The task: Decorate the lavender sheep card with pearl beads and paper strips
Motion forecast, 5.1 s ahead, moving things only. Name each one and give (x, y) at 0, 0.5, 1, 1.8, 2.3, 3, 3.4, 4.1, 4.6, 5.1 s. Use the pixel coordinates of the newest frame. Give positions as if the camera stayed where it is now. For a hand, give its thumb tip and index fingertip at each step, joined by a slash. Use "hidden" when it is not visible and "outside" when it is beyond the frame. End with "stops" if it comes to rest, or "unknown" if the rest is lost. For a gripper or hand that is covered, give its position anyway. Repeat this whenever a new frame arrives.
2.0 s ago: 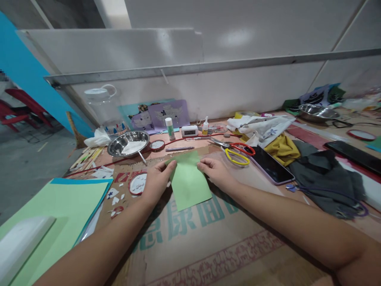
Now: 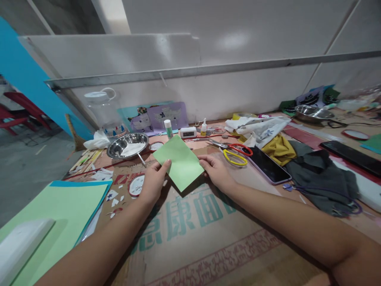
light green paper sheet: (179, 163) (192, 167) (197, 209) (210, 180) (201, 183) (198, 189) (188, 160) (187, 159) (188, 174) (187, 176)
left hand: (173, 160)/(173, 161) (184, 169)/(182, 172) (194, 185)/(196, 185) (185, 172)/(187, 168) (183, 171)/(185, 174) (183, 167)/(182, 166) (183, 166)/(181, 172) (182, 165)/(181, 170) (191, 174)/(185, 180) (197, 186)/(197, 181)
right hand: (197, 161)/(196, 160) (202, 153)/(202, 159) (196, 181)/(197, 184) (211, 159)/(215, 165) (207, 163)/(211, 168) (204, 172)/(206, 175) (199, 160)/(199, 161) (200, 164)/(200, 161) (193, 176)/(190, 166) (186, 191)/(186, 168)

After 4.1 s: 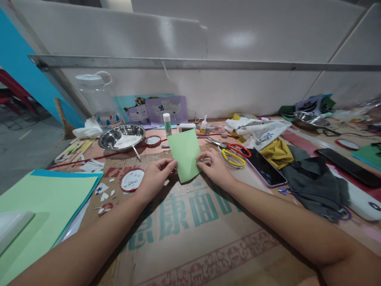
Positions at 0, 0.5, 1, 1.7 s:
light green paper sheet: (185, 156) (185, 172) (184, 173) (191, 172)
left hand: (180, 161)/(178, 167) (189, 172)/(182, 177) (194, 185)/(194, 179) (182, 174)/(182, 174)
right hand: (198, 162)/(198, 159) (190, 174)/(188, 163) (183, 189)/(184, 165) (205, 168)/(197, 149)

